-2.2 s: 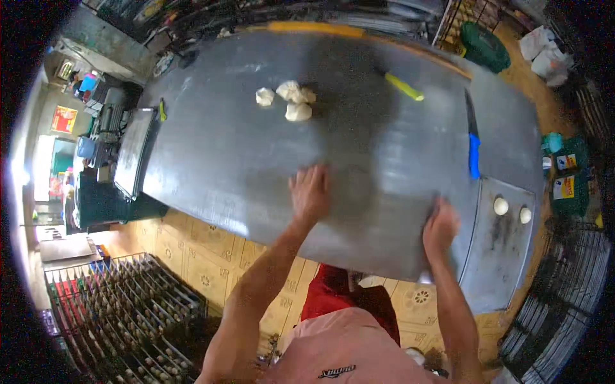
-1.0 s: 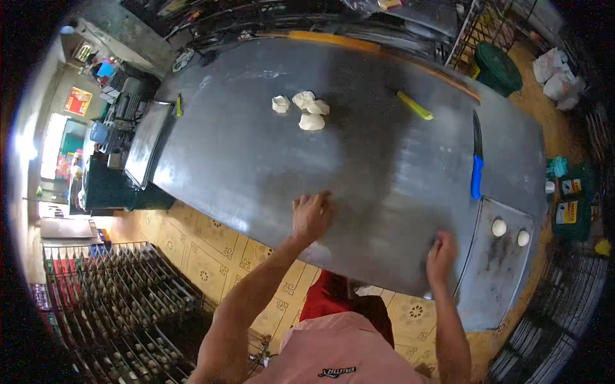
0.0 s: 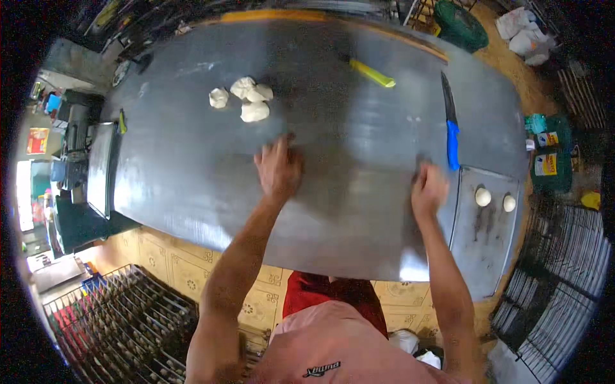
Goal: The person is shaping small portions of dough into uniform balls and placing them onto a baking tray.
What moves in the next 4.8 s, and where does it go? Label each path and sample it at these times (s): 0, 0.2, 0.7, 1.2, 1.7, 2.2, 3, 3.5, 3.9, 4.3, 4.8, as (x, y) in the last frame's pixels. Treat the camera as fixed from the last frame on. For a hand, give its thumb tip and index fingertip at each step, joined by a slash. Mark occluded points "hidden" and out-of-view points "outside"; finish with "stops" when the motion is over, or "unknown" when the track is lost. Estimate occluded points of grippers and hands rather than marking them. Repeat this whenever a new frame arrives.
dough ball: hidden hidden hidden hidden hidden hidden (381, 168) (477, 241) stops
dough ball: hidden (413, 186) (411, 198) hidden hidden hidden (430, 192) (499, 231) (500, 239) stops
dough ball: (259, 93) (259, 93) (259, 93) (259, 93) (259, 93) (259, 93) (259, 93) (259, 93) (259, 93) (259, 93) (302, 218)
left hand: (293, 154)/(288, 136) (298, 162)/(292, 145) (310, 159)/(302, 138) (318, 139)/(315, 123) (341, 126)/(342, 111) (354, 127)/(353, 113) (378, 171)/(376, 160) (456, 245)/(463, 225) (330, 186)/(321, 164) (276, 123)/(263, 105) (300, 228)/(297, 212)
right hand: (421, 176)/(423, 168) (418, 181)/(420, 174) (416, 169)/(418, 163) (415, 139)/(416, 134) (412, 116)/(413, 111) (401, 117)/(404, 110) (428, 197)/(432, 188) (490, 236)/(501, 229) (391, 204)/(398, 188) (397, 196)/(404, 179) (320, 224)/(317, 202)

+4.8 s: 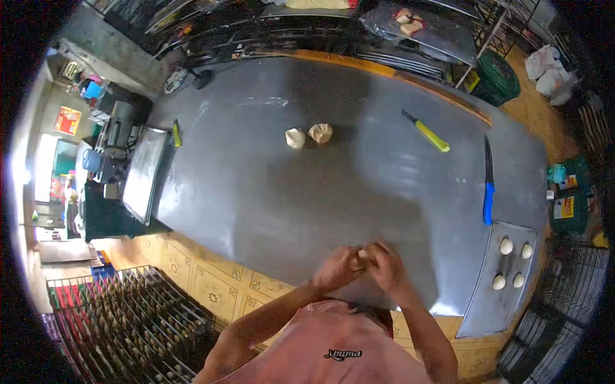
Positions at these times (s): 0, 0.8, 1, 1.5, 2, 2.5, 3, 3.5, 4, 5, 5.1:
dough ball: (364, 254) hidden hidden hidden hidden hidden hidden hidden hidden (448, 267) (449, 262)
left hand: (355, 261)/(355, 247) (350, 237)/(347, 222) (355, 219)/(347, 206) (346, 227)/(343, 213) (346, 228)/(347, 214) (349, 225)/(348, 211) (358, 215)/(355, 202) (361, 207)/(358, 195) (366, 208)/(361, 193) (362, 220)/(360, 207) (360, 223)/(360, 210)
right hand: (376, 260)/(377, 241) (442, 262)/(449, 251) (440, 252)/(444, 243) (439, 258)/(444, 249) (446, 258)/(450, 248) (454, 254)/(457, 246) (459, 243)/(461, 235) (460, 235)/(463, 229) (462, 234)/(463, 228) (456, 246)/(457, 239) (458, 246)/(460, 240)

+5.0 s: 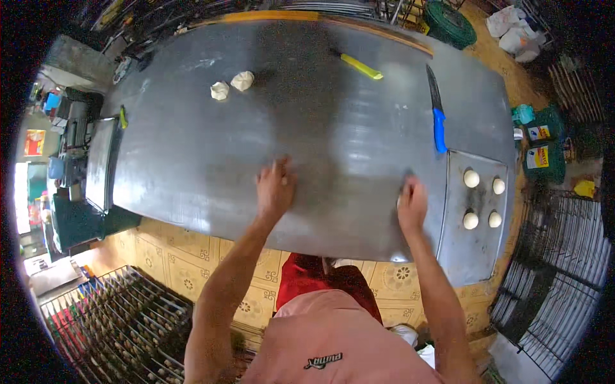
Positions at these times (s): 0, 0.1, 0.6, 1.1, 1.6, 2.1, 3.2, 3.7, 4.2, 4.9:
dough ball: hidden hidden hidden hidden hidden hidden hidden hidden (315, 101) (466, 260)
dough ball: (401, 202) (401, 197) (404, 172) (406, 147) (402, 136) (401, 147) hidden (390, 109) (388, 103) (495, 255)
left hand: (289, 160)/(284, 146) (287, 164)/(284, 149) (292, 142)/(288, 122) (298, 120)/(293, 105) (306, 120)/(301, 104) (316, 115)/(310, 103) (338, 101)/(339, 94) (338, 111)/(341, 101) (326, 112)/(326, 96) (453, 262)/(464, 248)
right hand: (409, 179)/(409, 172) (412, 180)/(413, 172) (413, 152)/(415, 145) (413, 132)/(415, 126) (408, 127)/(410, 119) (405, 125)/(408, 121) (396, 102)/(398, 97) (391, 101)/(390, 92) (391, 105)/(394, 102) (489, 253)/(498, 250)

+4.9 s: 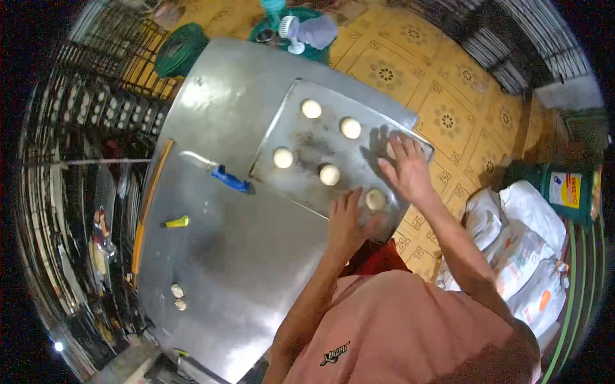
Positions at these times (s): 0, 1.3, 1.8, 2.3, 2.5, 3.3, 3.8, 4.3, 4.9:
dough ball: (180, 304) (191, 298) hidden hidden hidden hidden hidden hidden hidden
left hand: (365, 216)/(356, 198) (196, 292)/(185, 291) (263, 318)/(250, 316) (249, 306)/(233, 306) (240, 294)/(222, 294) (224, 302)/(212, 303) (224, 303)/(216, 305) (238, 304)/(230, 305) (232, 310)/(224, 311)
right hand: (384, 161)/(388, 143) (230, 260)/(220, 246) (305, 255)/(298, 248) (282, 241)/(269, 236) (261, 238)/(249, 233) (244, 214)/(237, 207) (251, 212)/(246, 205) (270, 209)/(264, 203) (278, 215)/(273, 210)

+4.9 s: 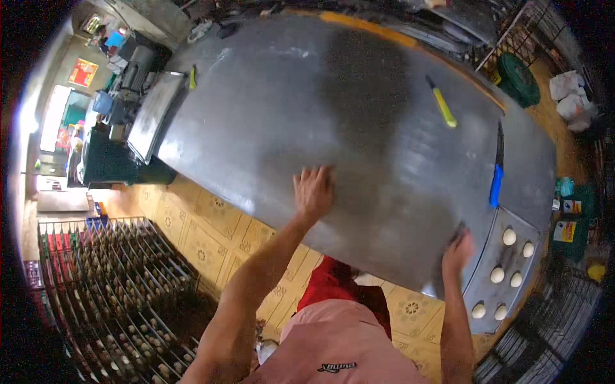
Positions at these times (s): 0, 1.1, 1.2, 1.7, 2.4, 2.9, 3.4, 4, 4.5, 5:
dough ball: hidden hidden (445, 255) (451, 248) (455, 214) (451, 223) (460, 202) (458, 185) (455, 170) (453, 153)
dough ball: hidden hidden (325, 203) hidden hidden (338, 181) (350, 162) hidden hidden (377, 141)
left hand: (333, 175)/(327, 161) (335, 170)/(327, 160) (333, 189)/(328, 178) (336, 180)/(331, 168) (344, 162)/(341, 152) (351, 162)/(347, 151) (361, 153)/(359, 140) (383, 142)/(383, 132) (389, 151)/(387, 139) (381, 147)/(382, 132)
right hand: (461, 231)/(464, 225) (461, 217)/(462, 211) (460, 225)/(461, 221) (464, 224)/(466, 222) (464, 208)/(464, 205) (461, 202)/(463, 199) (466, 184)/(467, 179) (462, 160)/(466, 156) (454, 160)/(459, 151) (452, 157)/(456, 152)

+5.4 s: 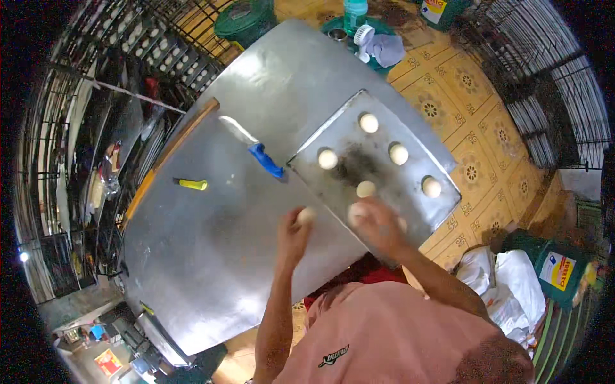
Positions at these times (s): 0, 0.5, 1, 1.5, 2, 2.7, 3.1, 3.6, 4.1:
small knife with yellow-green handle: (190, 183) (190, 183) (190, 183) (186, 184) (313, 200) (343, 166) (355, 167) (371, 168) (387, 169)
dough ball: (366, 190) (376, 185) (339, 192) stops
dough ball: (357, 213) (405, 187) (403, 188) stops
dough ball: (306, 217) (374, 158) stops
left hand: (310, 219)/(304, 209) (376, 188)/(364, 170) (348, 221)/(334, 203) (241, 248)/(238, 242) (276, 221)/(272, 211) (336, 166)/(326, 152) (337, 169)/(325, 156) (337, 171)/(326, 161) (348, 174)/(334, 160)
right hand: (359, 218)/(358, 201) (407, 169)/(407, 150) (386, 175)/(388, 161) (195, 186)/(189, 176) (311, 207)/(314, 197) (350, 176)/(342, 155) (365, 188)/(353, 167) (364, 186)/(353, 165) (394, 191)/(386, 170)

